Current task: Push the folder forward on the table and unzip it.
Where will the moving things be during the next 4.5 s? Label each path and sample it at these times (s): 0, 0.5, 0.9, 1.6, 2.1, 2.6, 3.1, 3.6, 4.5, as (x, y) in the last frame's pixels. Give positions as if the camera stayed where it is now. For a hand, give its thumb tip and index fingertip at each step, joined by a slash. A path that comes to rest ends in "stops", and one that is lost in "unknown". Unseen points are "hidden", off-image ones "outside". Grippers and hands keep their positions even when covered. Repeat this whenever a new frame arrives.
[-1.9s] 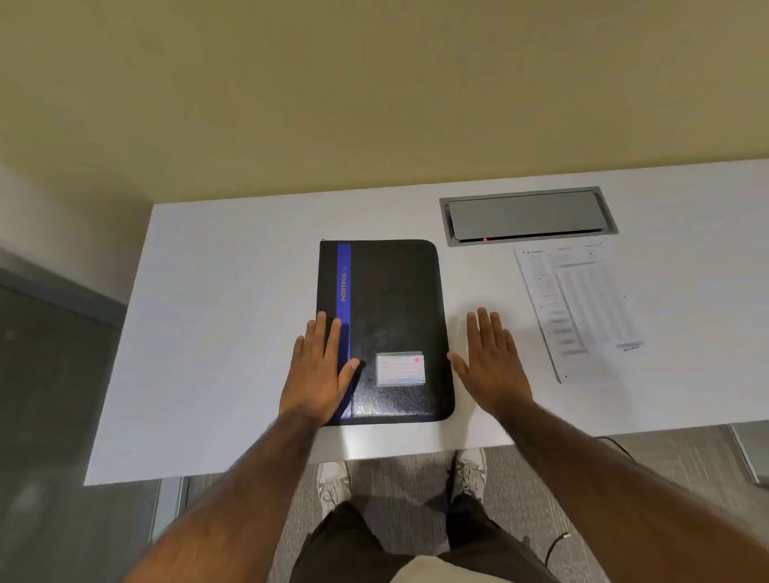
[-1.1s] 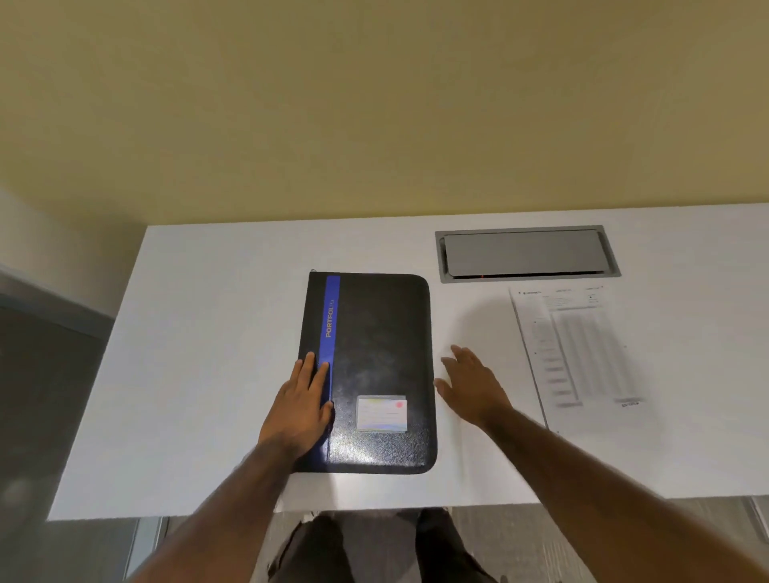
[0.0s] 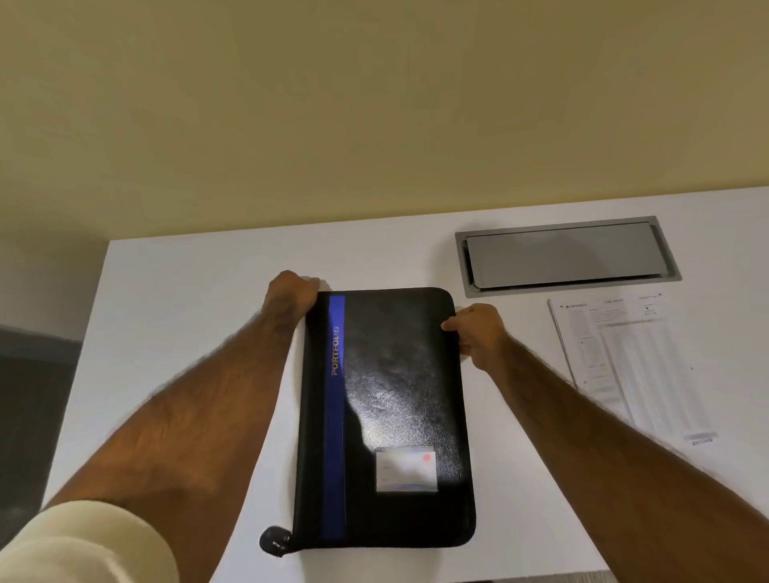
black zip portfolio folder with blue stripe: (384, 411) (384, 413) (387, 414) (387, 414) (403, 413) (395, 411) (392, 409) (392, 403) (401, 386)
left hand: (315, 283)/(304, 294) (336, 290)/(314, 288) (321, 287)/(305, 281) (366, 278)/(356, 269) (451, 280)/(443, 272) (453, 283)/(438, 288) (430, 286)/(431, 288) (426, 291)/(427, 282) (421, 258)/(422, 253)
right hand: (443, 326)/(449, 323) (446, 325)/(454, 321) (443, 320)/(450, 319) (448, 320)/(451, 318) (460, 319)/(458, 312) (460, 297)/(452, 289) (461, 299)/(452, 296) (471, 328)/(464, 328) (480, 450)/(476, 453)

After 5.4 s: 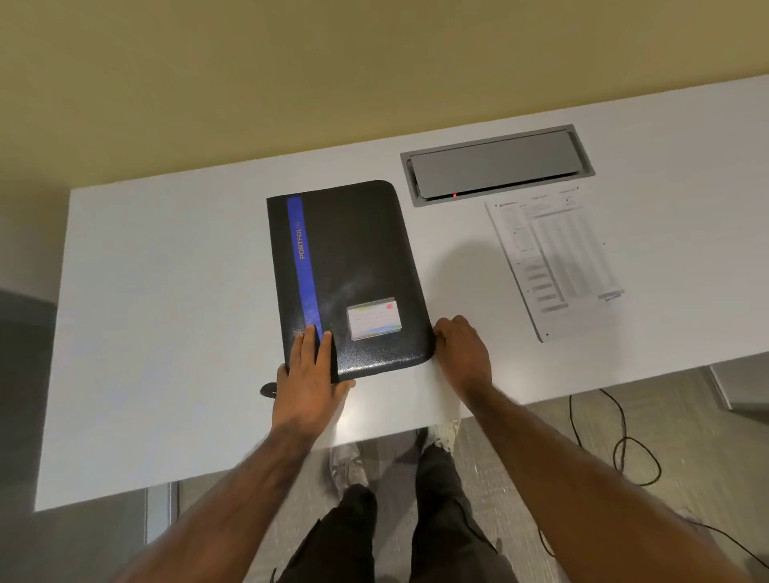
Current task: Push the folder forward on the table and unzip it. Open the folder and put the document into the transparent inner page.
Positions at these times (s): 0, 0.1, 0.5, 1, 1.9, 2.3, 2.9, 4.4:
black zip portfolio folder with blue stripe: (350, 276) (350, 279) (348, 278) (344, 278) (345, 278) (349, 280) (350, 277) (262, 319)
left hand: (353, 379)/(322, 333) (350, 379)/(321, 335) (351, 383)/(322, 338) (409, 387)/(388, 385) (404, 370)/(406, 379) (352, 386)/(348, 397) (279, 420)/(265, 427) (104, 435)/(65, 413)
right hand: (442, 336)/(435, 345) (441, 342)/(435, 350) (419, 377)/(418, 378) (438, 328)/(434, 327) (422, 318)/(417, 325) (425, 318)/(418, 325) (416, 332)/(418, 333) (334, 372)/(351, 323)

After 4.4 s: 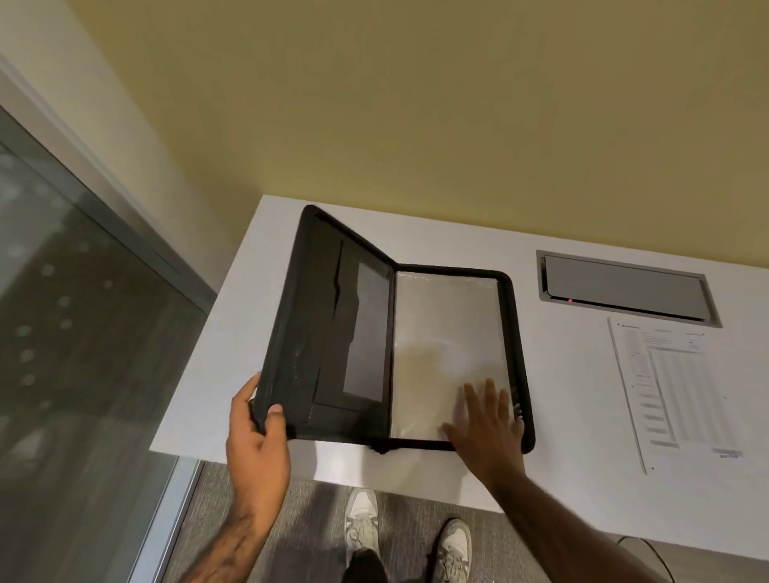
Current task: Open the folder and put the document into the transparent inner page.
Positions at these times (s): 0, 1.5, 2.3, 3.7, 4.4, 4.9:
printed white paper document: (679, 394) (679, 394) (679, 394) (724, 366) (761, 331) (755, 347)
left hand: (274, 405)/(259, 375) (429, 401)/(415, 363) (651, 414)/(645, 364) (712, 342)/(689, 331) (737, 325)/(740, 307) (764, 324)/(737, 314)
right hand: (444, 424)/(469, 384) (516, 418)/(523, 394) (692, 378)/(701, 341) outside outside outside

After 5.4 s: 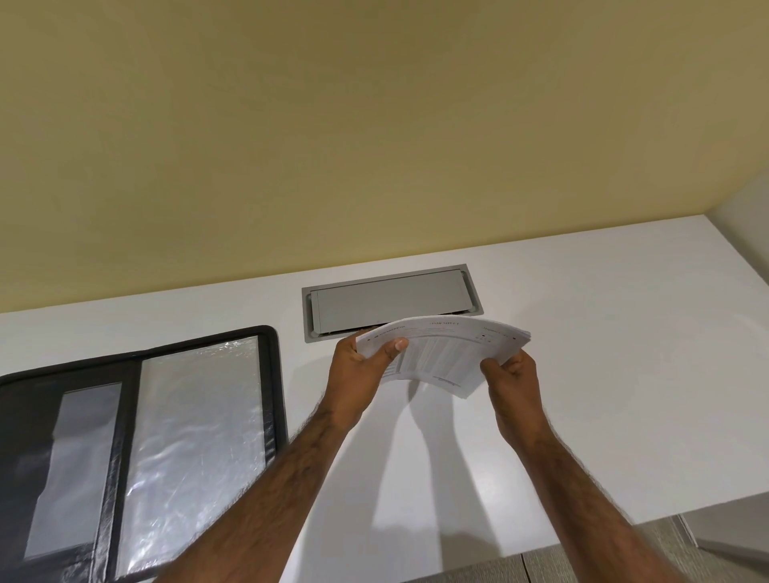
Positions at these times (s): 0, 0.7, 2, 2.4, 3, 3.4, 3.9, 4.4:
printed white paper document: (440, 353) (445, 356) (246, 278) (239, 269) (204, 245) (197, 241) (155, 238) (152, 275)
left hand: (403, 340)/(399, 330) (398, 345)/(397, 332) (158, 373)/(165, 367) (171, 360)/(177, 366) (166, 364)/(165, 370) (169, 368)/(173, 362) (170, 365)/(177, 366) (164, 365)/(174, 370)
right hand: (486, 370)/(472, 345) (479, 373)/(471, 358) (268, 264)/(264, 265) (261, 253)/(259, 254) (228, 231)/(228, 230) (222, 227)/(226, 228) (184, 215)/(188, 218) (176, 244)/(173, 246)

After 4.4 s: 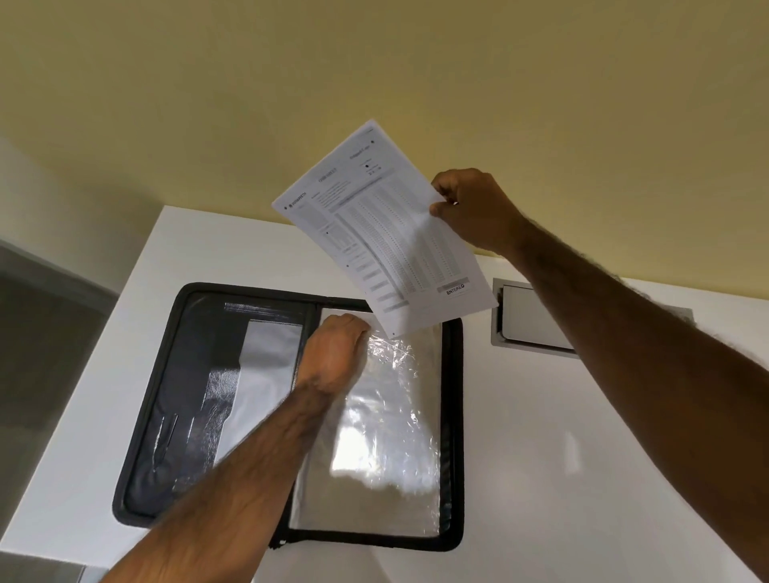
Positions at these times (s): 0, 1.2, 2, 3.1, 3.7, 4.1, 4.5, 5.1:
printed white paper document: (382, 231) (363, 251) (377, 259) (383, 257) (381, 246) (382, 250) (380, 278) (373, 304)
left hand: (364, 331)/(368, 338) (420, 332)/(422, 337) (424, 328)/(423, 330) (409, 321)/(418, 328) (420, 326)/(426, 327) (411, 306)/(428, 313) (414, 314)/(431, 319) (422, 313)/(425, 318)
right hand: (437, 209)/(438, 212) (408, 244)/(413, 245) (428, 258)/(429, 253) (419, 283)/(414, 272) (421, 272)/(418, 267) (422, 281)/(416, 278) (426, 312)/(425, 304) (431, 305)/(421, 299)

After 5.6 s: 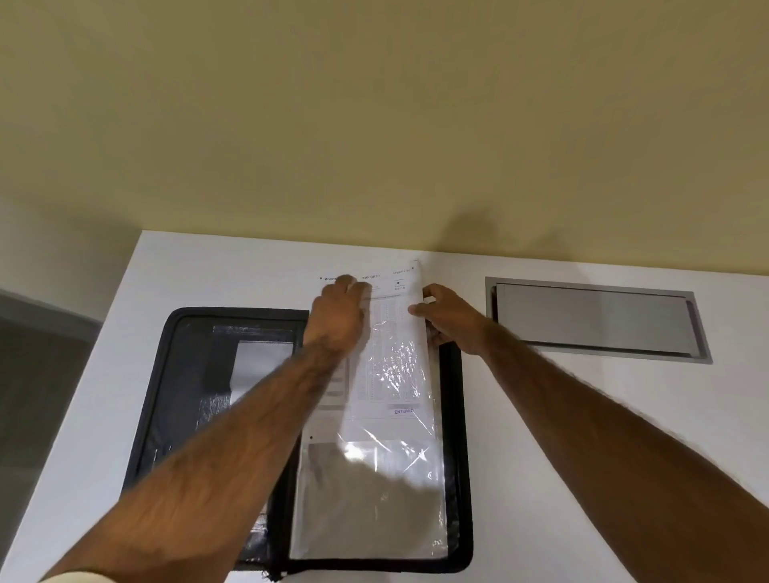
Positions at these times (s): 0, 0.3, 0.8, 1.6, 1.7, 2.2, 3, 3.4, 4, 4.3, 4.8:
black zip portfolio folder with blue stripe: (306, 433) (306, 433) (306, 433) (306, 433) (306, 433) (306, 433) (306, 433) (306, 433) (299, 428) (302, 431) (286, 459)
printed white paper document: (375, 351) (374, 356) (376, 364) (370, 397) (370, 409) (375, 438) stops
left hand: (356, 309)/(363, 281) (355, 300)/(368, 270) (358, 295)/(370, 271) (378, 298)/(380, 302) (377, 306)/(379, 313) (367, 338)/(374, 334) (359, 431)/(331, 392) (371, 445)/(339, 406) (183, 497)/(147, 489) (151, 469)/(124, 469) (58, 434)/(115, 439)
right hand: (411, 312)/(416, 303) (415, 335)/(414, 308) (413, 340)/(409, 322) (413, 323)/(407, 323) (412, 322)/(405, 323) (414, 324)/(408, 321) (431, 373)/(431, 360) (407, 465)/(423, 418) (415, 480)/(428, 424) (414, 467)/(432, 421) (380, 468)/(401, 433)

